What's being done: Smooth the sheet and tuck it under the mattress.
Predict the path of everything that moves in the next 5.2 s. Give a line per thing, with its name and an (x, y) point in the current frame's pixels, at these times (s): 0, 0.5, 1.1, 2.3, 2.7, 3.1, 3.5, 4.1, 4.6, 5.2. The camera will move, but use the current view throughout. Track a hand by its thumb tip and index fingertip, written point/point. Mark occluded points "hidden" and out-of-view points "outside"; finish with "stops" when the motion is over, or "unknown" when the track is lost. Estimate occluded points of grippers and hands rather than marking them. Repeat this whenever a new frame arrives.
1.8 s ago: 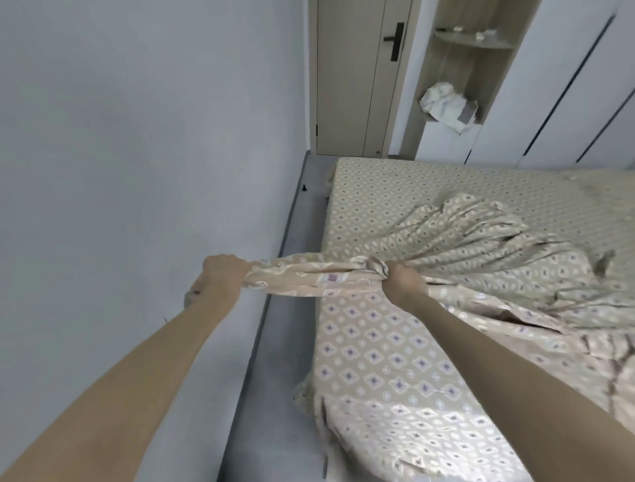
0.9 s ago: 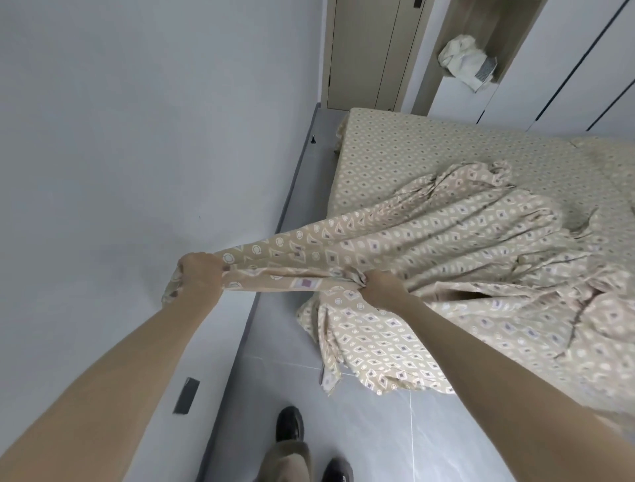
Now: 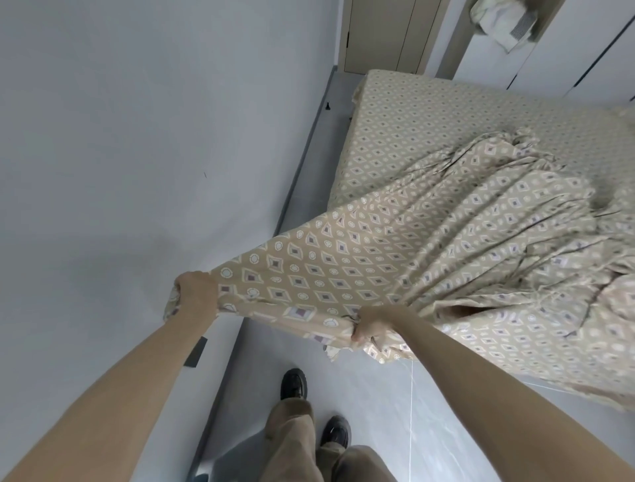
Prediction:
beige diamond-patterned loose sheet: (471, 244) (460, 244) (471, 251) (468, 234) (468, 234) (468, 234) (468, 234) (458, 265) (485, 256) (549, 260)
left hand: (210, 297)/(208, 288) (200, 324)/(201, 314) (290, 300)/(295, 298) (611, 258)/(611, 254) outside outside outside/(629, 298) (627, 323)/(601, 320) outside outside
right hand: (354, 340)/(361, 331) (358, 353)/(362, 345) (407, 339)/(394, 337) outside outside outside outside outside outside outside

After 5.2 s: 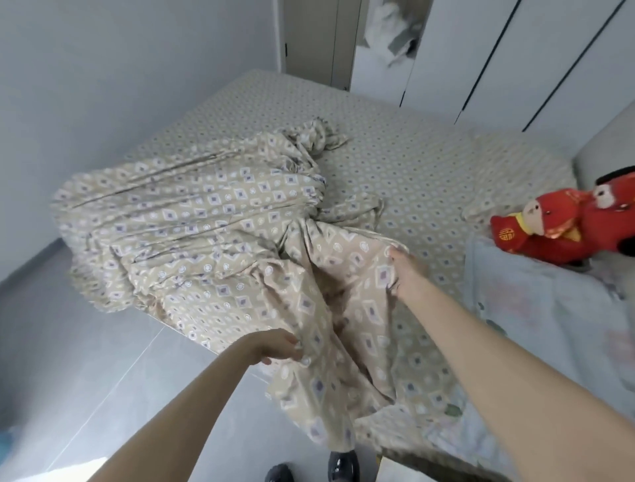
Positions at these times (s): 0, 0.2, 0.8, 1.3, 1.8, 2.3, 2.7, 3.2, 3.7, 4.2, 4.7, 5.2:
beige diamond-patterned loose sheet: (233, 234) (246, 234) (250, 246) (251, 245) (257, 247) (254, 263) (251, 270) (257, 236) stops
left hand: (304, 354)/(302, 345) (367, 346)/(361, 337) (404, 322)/(401, 323) (409, 334)/(406, 339) (375, 318)/(372, 310) (352, 390)/(364, 385) (341, 391)/(353, 385) (284, 385)/(301, 370) (29, 271)/(58, 256) outside outside outside
right hand: (381, 251)/(382, 257) (449, 222)/(448, 225) (462, 274)/(470, 270) (431, 326)/(426, 332) (485, 330)/(460, 303) outside outside outside/(397, 471) (154, 314)/(147, 307) outside outside outside

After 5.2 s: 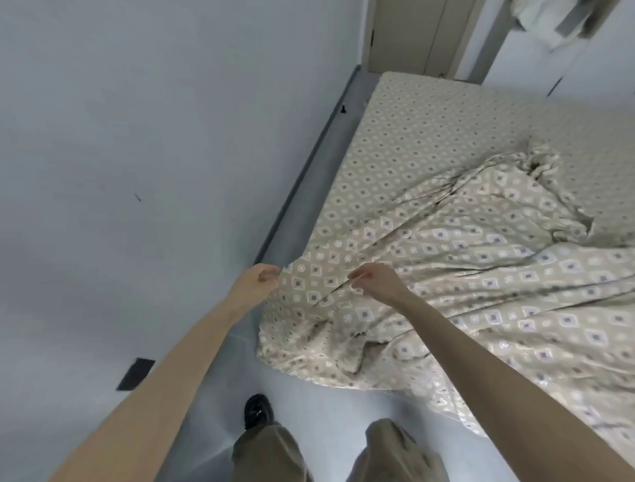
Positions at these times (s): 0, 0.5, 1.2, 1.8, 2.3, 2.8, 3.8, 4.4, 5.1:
beige diamond-patterned loose sheet: (486, 283) (486, 283) (376, 302) (351, 308) (354, 292) (368, 299) (355, 307) (377, 306) (376, 309)
left hand: (272, 278)/(277, 269) (276, 290)/(282, 277) (304, 287)/(299, 275) (285, 249)/(289, 248) (271, 235)/(268, 226) (293, 275)/(293, 254) (256, 265)/(262, 261) (298, 279)/(305, 265) (299, 280)/(301, 271)
right hand: (357, 283)/(348, 279) (344, 309)/(340, 301) (324, 285)/(326, 294) (316, 243)/(318, 251) (299, 232)/(297, 242) (315, 268)/(315, 262) (313, 271)/(310, 267) (338, 290)/(349, 283) (339, 294)/(336, 289)

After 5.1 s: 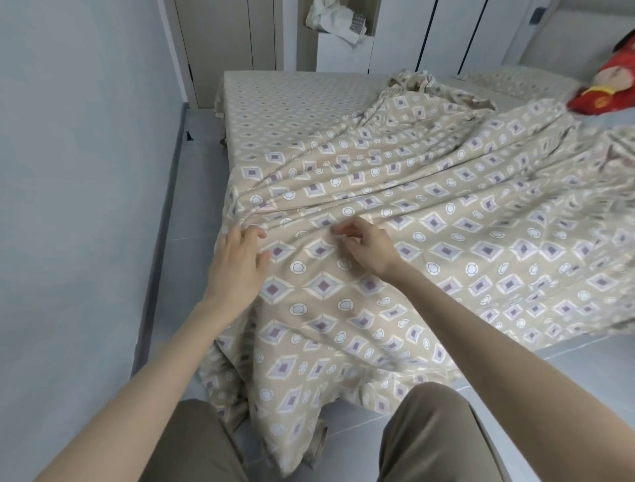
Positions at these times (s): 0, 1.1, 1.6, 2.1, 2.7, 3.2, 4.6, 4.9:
beige diamond-patterned loose sheet: (432, 204) (394, 229) (393, 227) (408, 218) (393, 226) (389, 232) (424, 216) (422, 212)
left hand: (266, 250)/(260, 234) (272, 349)/(253, 360) (279, 352)/(259, 344) (250, 273)/(245, 251) (250, 314)/(246, 286) (245, 314)/(231, 315) (242, 231)/(243, 248) (215, 249)/(217, 262)
right hand: (346, 239)/(338, 233) (320, 343)/(322, 345) (323, 354)/(328, 351) (327, 347)/(342, 341) (265, 336)/(276, 348) (256, 353)/(279, 372) (337, 286)/(348, 299) (356, 268)/(361, 261)

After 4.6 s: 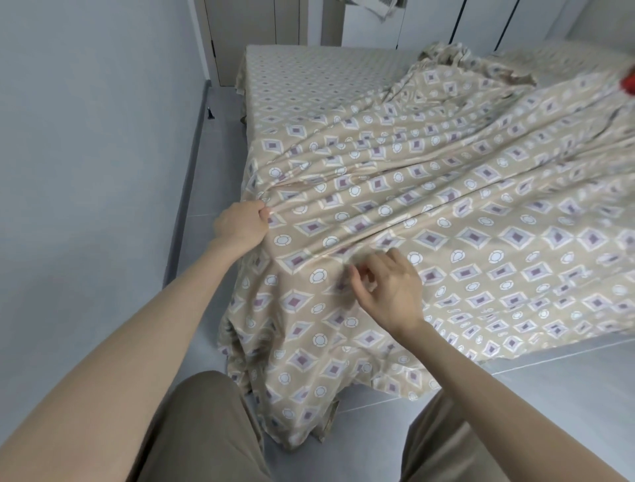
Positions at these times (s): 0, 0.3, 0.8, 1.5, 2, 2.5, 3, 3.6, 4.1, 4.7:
beige diamond-patterned loose sheet: (451, 194) (452, 190) (452, 191) (449, 191) (447, 191) (446, 192) (437, 190) stops
left hand: (260, 204)/(261, 221) (233, 221)/(234, 235) (297, 204)/(278, 187) (249, 193)/(234, 186) (266, 230)/(270, 253) (262, 248)/(266, 271) (260, 299)/(250, 297) (267, 291)/(256, 294) (306, 320)/(273, 325) (285, 322)/(264, 328)
right hand: (355, 263)/(366, 277) (375, 246)/(381, 239) (380, 237)/(380, 239) (372, 236)/(378, 240) (338, 244)/(342, 252) (335, 267)/(338, 269) (304, 299)/(316, 314) (319, 299)/(347, 308) (339, 317)/(361, 310) (345, 302)/(344, 303)

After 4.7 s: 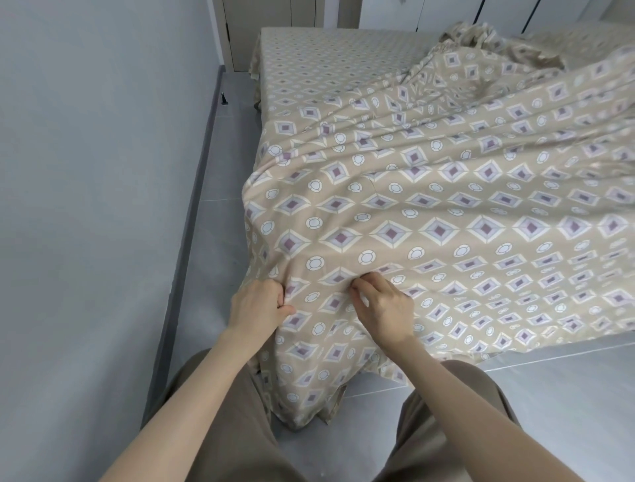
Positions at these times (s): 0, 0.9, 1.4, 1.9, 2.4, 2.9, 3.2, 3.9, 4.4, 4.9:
beige diamond-patterned loose sheet: (456, 179) (467, 179) (463, 177) (461, 178) (493, 185) stops
left hand: (295, 304)/(275, 309) (369, 213)/(376, 192) (313, 186)/(309, 158) (329, 192)/(328, 175) (349, 139)/(351, 147) unknown
right hand: (356, 287)/(355, 288) (420, 244)/(409, 237) (424, 222)/(418, 206) (438, 221)/(423, 221) (481, 168)/(460, 159) unknown

